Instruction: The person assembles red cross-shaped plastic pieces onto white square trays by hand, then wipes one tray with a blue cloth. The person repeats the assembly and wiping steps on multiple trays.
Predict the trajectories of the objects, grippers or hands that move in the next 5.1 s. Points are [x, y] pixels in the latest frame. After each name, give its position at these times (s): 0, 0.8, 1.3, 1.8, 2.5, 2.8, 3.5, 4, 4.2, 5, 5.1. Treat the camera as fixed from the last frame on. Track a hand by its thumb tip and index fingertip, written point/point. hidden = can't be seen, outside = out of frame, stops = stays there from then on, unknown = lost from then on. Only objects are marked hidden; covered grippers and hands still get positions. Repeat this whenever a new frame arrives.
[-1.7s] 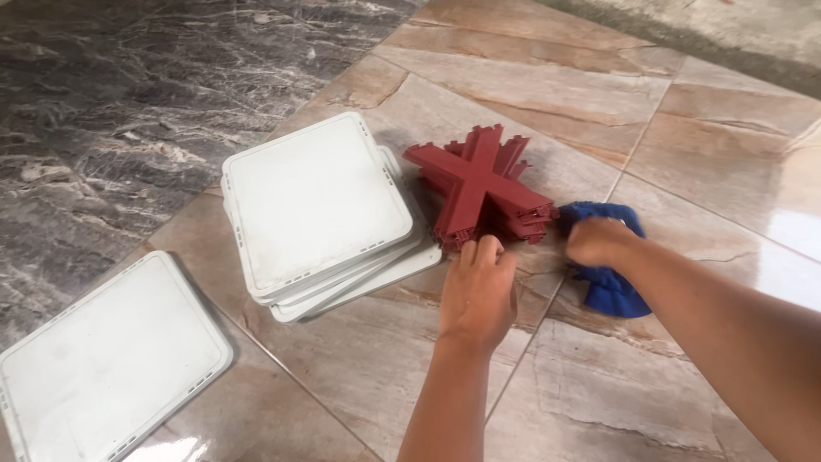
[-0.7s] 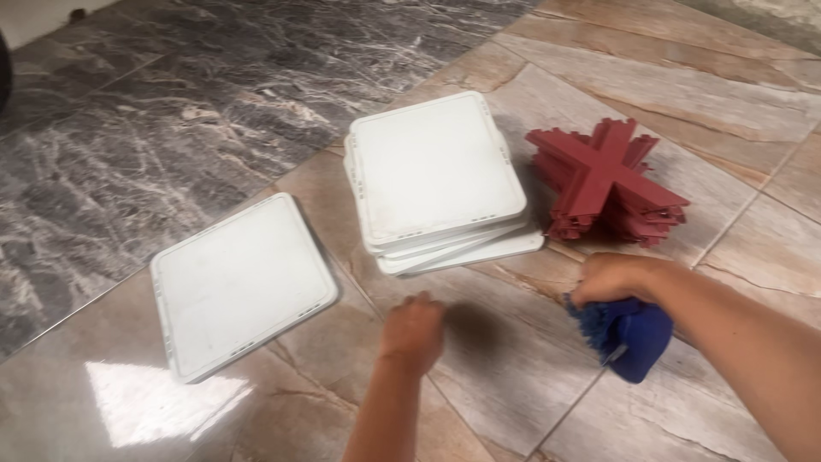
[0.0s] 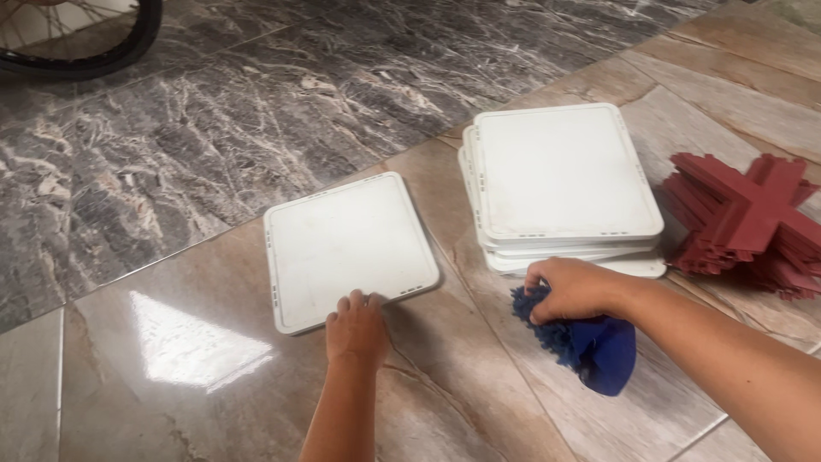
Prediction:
blue cleaning cloth: [584, 341] [496, 293] [469, 261] [437, 272] [405, 237] [345, 249] [366, 308] [381, 351] [384, 371] [386, 345] [384, 338]
white square tray: [350, 250] [364, 296] [371, 298] [389, 283] [386, 275] [382, 272] [389, 278] [397, 286] [395, 290] [390, 285] [392, 283]
left hand: [381, 322]/[375, 301] [439, 302]/[440, 296] [355, 315]/[311, 281] [331, 304]/[319, 284] [334, 303]/[319, 277] [331, 302]/[320, 279] [313, 298]/[286, 284] [330, 301]/[321, 294] [329, 303]/[327, 303] [322, 288]/[325, 287] [322, 275]/[327, 297]
right hand: [535, 323]/[531, 296] [465, 258]/[472, 242] [461, 237]/[473, 220] [417, 296]/[429, 249] [377, 255]/[393, 221] [331, 270]/[331, 237] [367, 339]/[341, 315] [395, 370]/[372, 370] [398, 380]/[381, 385] [378, 376]/[352, 365] [374, 362]/[348, 353]

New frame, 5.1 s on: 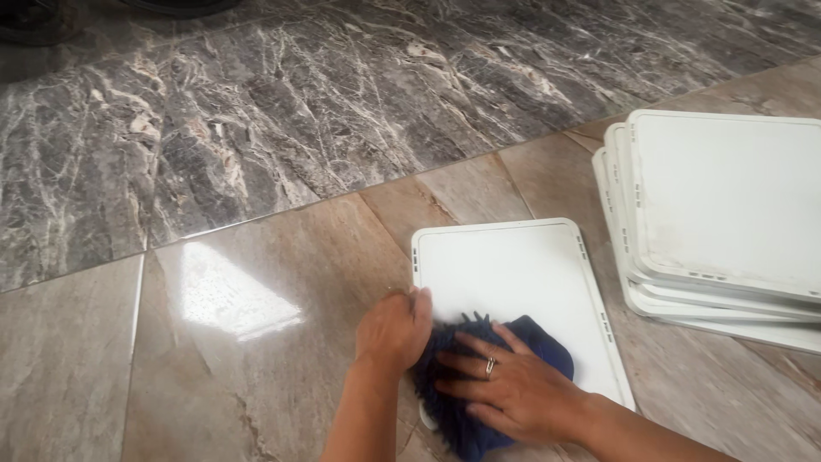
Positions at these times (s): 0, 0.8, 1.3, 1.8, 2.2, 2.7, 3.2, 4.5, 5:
blue cleaning cloth: [488, 381] [458, 280] [458, 261] [527, 258] [556, 266] [562, 359] [592, 412] [472, 283] [483, 345]
left hand: [420, 288]/[416, 311] [433, 309]/[407, 272] [430, 307]/[406, 273] [422, 309]/[411, 274] [419, 315]/[409, 275] [416, 315]/[406, 277] [417, 316]/[407, 275] [427, 306]/[398, 275] [395, 287]/[394, 275]
right hand: [475, 410]/[441, 389] [439, 304]/[416, 266] [438, 278]/[417, 244] [503, 272]/[492, 233] [530, 279]/[531, 239] [541, 377]/[522, 326] [566, 427]/[551, 367] [443, 280]/[420, 255] [458, 354]/[428, 334]

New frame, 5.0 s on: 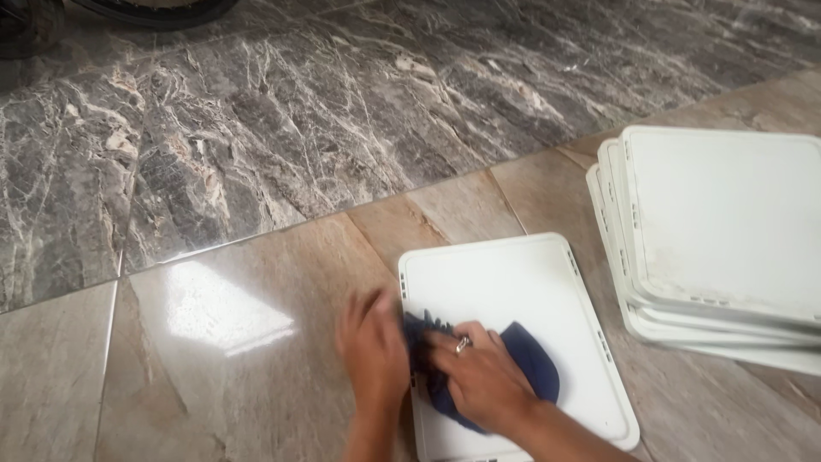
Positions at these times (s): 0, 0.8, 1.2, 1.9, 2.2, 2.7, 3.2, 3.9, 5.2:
blue cleaning cloth: [482, 370] [489, 440] outside [665, 453] outside [524, 428] [485, 399] [434, 313] [538, 316]
white square tray: [509, 350] [503, 352] [504, 348] [489, 356] [487, 361] [497, 354] [498, 356] [491, 343] [482, 350]
left hand: [390, 309]/[389, 295] [421, 310]/[408, 297] [402, 337]/[407, 297] [386, 348]/[394, 309] [384, 357]/[391, 315] [387, 346]/[395, 312] [382, 320]/[370, 289] [406, 334]/[379, 300] [398, 335]/[377, 313]
right hand: [457, 379]/[425, 358] outside/[421, 457] outside [644, 454]/[619, 424] [587, 432]/[544, 407] outside/[469, 427] [448, 415]/[425, 391] [394, 317]/[370, 281] [509, 308]/[494, 270]

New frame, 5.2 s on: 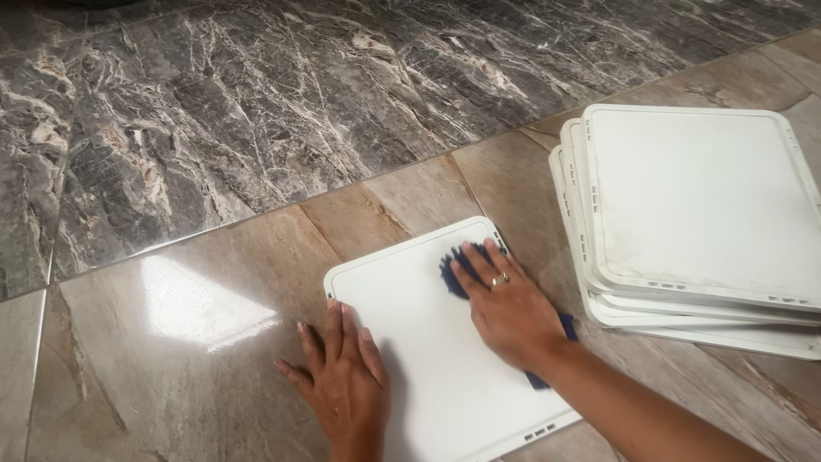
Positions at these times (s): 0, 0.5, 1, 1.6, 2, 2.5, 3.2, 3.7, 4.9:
blue cleaning cloth: [505, 308] [499, 374] [477, 395] [499, 455] [585, 433] [589, 392] [605, 446] [582, 404] [490, 447]
white square tray: [450, 345] [444, 348] [441, 347] [441, 346] [435, 348] [435, 344] [433, 335] [425, 303] [434, 305]
left hand: [362, 334]/[340, 311] [358, 333]/[336, 311] [358, 331]/[336, 309] [358, 331]/[337, 311] [353, 333]/[335, 309] [352, 334]/[336, 307] [349, 325]/[331, 295] [338, 341]/[331, 320] [344, 344]/[332, 317]
right hand: [476, 301]/[461, 262] [472, 391]/[447, 343] [447, 427]/[413, 380] outside [566, 398]/[520, 397] [577, 396]/[540, 352] [555, 445]/[544, 377] [543, 389]/[530, 337] [444, 443]/[408, 385]

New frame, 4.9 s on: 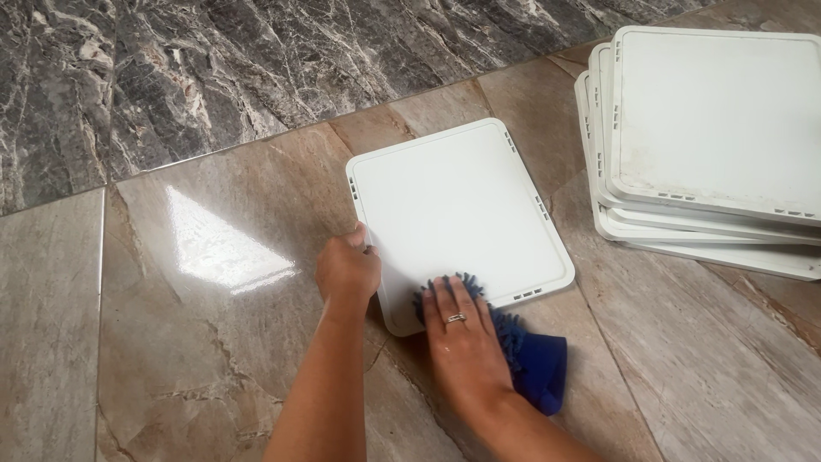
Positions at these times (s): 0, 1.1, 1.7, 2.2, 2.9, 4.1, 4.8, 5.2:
blue cleaning cloth: [503, 341] [500, 384] [468, 348] [569, 330] [495, 313] [578, 349] [749, 414] [776, 410]
white square tray: [457, 223] [463, 235] [467, 235] [460, 239] [458, 243] [445, 244] [448, 262] [478, 269]
left hand: [372, 253]/[362, 230] [379, 251]/[375, 248] [382, 258]/[372, 242] [370, 262]/[367, 246] [383, 285]/[366, 247] [377, 284]/[356, 254] [381, 291]/[365, 270] [530, 245]/[504, 240]
right hand: [461, 337]/[431, 287] [465, 332]/[456, 330] [430, 363]/[401, 333] [549, 318]/[523, 295] [457, 310]/[436, 269] [551, 297]/[565, 293] [714, 354]/[701, 344] outside/[808, 304]

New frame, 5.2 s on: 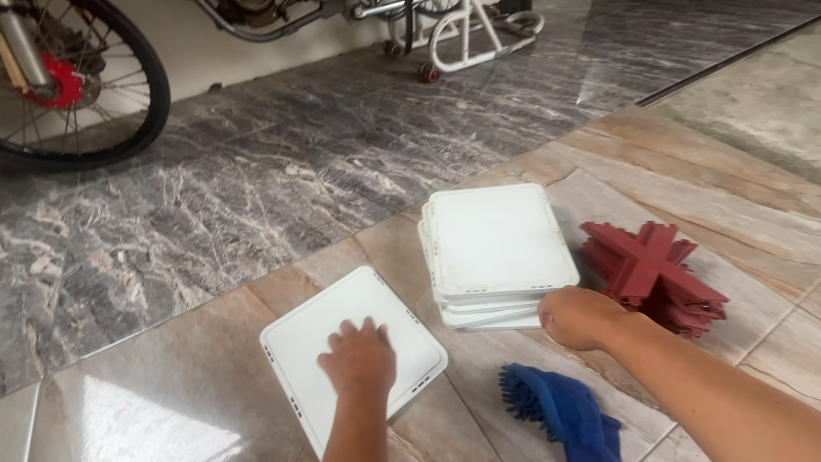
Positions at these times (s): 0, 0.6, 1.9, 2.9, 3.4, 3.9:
red cross-shaped plastic piece: [648, 258] [648, 258] [650, 260] [509, 258] [464, 286] [498, 315]
left hand: [383, 329]/[371, 330] [532, 274]/[514, 271] [544, 330]/[529, 318] [491, 292]/[472, 283] [442, 308]/[435, 308] [428, 295]/[417, 301]
right hand: [555, 322]/[549, 328] [633, 278]/[618, 271] [669, 286]/[691, 285] [551, 290]/[549, 261] [515, 301]/[499, 277] [550, 312]/[525, 290]

